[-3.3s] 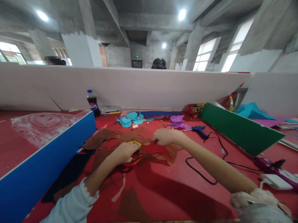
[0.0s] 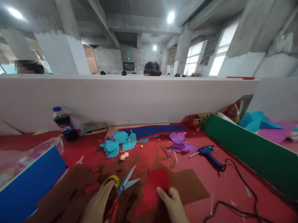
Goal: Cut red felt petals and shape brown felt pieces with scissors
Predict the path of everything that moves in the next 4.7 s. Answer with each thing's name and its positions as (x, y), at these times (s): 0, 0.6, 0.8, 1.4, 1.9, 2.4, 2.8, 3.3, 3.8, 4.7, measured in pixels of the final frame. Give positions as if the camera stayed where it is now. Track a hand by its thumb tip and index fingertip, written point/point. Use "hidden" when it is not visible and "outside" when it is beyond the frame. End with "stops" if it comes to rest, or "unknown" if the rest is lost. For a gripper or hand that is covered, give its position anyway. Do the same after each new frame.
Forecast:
scissors with yellow and red handles: hidden (120, 205) (119, 207) (122, 211) (123, 211) (126, 208) (128, 208) (127, 208) (128, 210) (129, 211)
red felt petal: (154, 189) (153, 193) (153, 193) (151, 197) stops
brown felt piece with curved cut edges: (144, 201) (144, 217) (144, 217) (144, 219) stops
right hand: (158, 187)/(161, 198) (157, 195)/(155, 198) (157, 196)/(154, 198) (156, 199)/(151, 199) (155, 200)/(152, 201) (156, 202)/(152, 202) (157, 204)/(154, 206) stops

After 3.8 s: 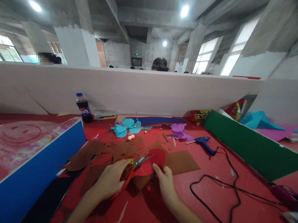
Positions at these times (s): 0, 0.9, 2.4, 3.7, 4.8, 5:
right hand: (154, 164)/(151, 167) (155, 164)/(152, 166) (156, 164)/(154, 169) (155, 164)/(156, 173) (156, 164)/(153, 169) (155, 164)/(152, 169)

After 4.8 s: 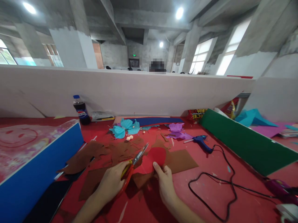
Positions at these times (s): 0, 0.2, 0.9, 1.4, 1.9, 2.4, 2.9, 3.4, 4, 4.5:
red felt petal: (152, 160) (151, 161) (147, 167) (146, 167) (147, 168) (147, 168) (147, 168) (147, 169) (146, 173) (147, 173)
brown felt piece with curved cut edges: (145, 173) (145, 173) (144, 177) (144, 178) (145, 178) (146, 178) (147, 178) (148, 179) (149, 182) (150, 183)
left hand: (126, 174)/(132, 164) (123, 173)/(130, 160) (123, 178)/(134, 166) (123, 178)/(133, 165) (122, 177)/(132, 165) (120, 176)/(131, 167) (121, 176)/(131, 168) (122, 175)/(129, 163) (121, 176)/(130, 164) (124, 176)/(129, 163)
right hand: (155, 163)/(152, 168) (154, 164)/(151, 169) (150, 167)/(149, 173) (150, 167)/(152, 174) (150, 167)/(153, 174) (151, 167)/(149, 170) (151, 167)/(149, 170) (150, 168)/(149, 170) (149, 171)/(149, 174) (150, 172)/(150, 174)

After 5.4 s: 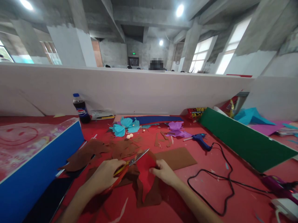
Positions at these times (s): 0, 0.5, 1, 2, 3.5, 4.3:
scissors with yellow and red handles: (128, 164) (126, 160) (121, 166) (121, 166) (123, 168) (119, 152)
red felt petal: (146, 172) (146, 173) (141, 175) (137, 160) (152, 149) (151, 149)
brown felt piece with curved cut edges: (151, 182) (151, 184) (147, 187) (132, 152) (143, 146) (140, 148)
left hand: (121, 173)/(128, 167) (120, 168)/(124, 162) (133, 165)/(136, 167) unknown
right hand: (152, 172)/(152, 174) (150, 172)/(149, 175) (145, 174)/(143, 176) (149, 163)/(149, 165) (162, 151)/(165, 155) (161, 151)/(164, 155)

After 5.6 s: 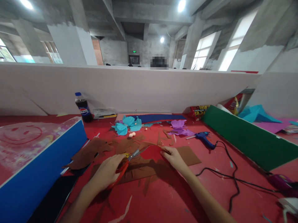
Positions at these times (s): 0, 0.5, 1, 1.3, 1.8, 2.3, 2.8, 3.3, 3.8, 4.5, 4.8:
red felt petal: (153, 153) (153, 153) (152, 154) (152, 155) (151, 155) (151, 156) (150, 158) (150, 158) (149, 158) (149, 160) (150, 160)
brown felt piece with curved cut edges: (144, 149) (144, 149) (143, 149) (142, 150) (143, 150) (142, 151) (143, 153) (142, 153) stops

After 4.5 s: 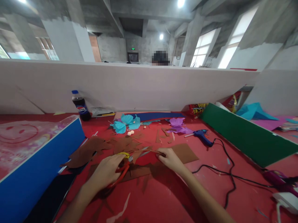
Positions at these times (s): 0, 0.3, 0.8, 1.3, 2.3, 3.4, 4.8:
scissors with yellow and red handles: (129, 159) (130, 160) (129, 161) (129, 161) (128, 156) (121, 155) (121, 155)
red felt petal: (148, 158) (148, 158) (148, 158) (149, 158) (146, 161) (139, 158) (148, 175)
brown felt piece with curved cut edges: (142, 153) (142, 153) (142, 154) (142, 153) (147, 154) (148, 157) (156, 188)
left hand: (120, 168)/(129, 158) (121, 168)/(129, 160) (121, 168)/(129, 161) (121, 168)/(128, 162) (122, 164)/(125, 158) (133, 160)/(134, 162) (129, 163)/(130, 165)
right hand: (160, 157)/(163, 159) (161, 157)/(163, 159) (161, 157)/(162, 159) (161, 156)/(163, 159) (160, 157)/(162, 161) (152, 159)/(153, 161) (148, 167)/(151, 169)

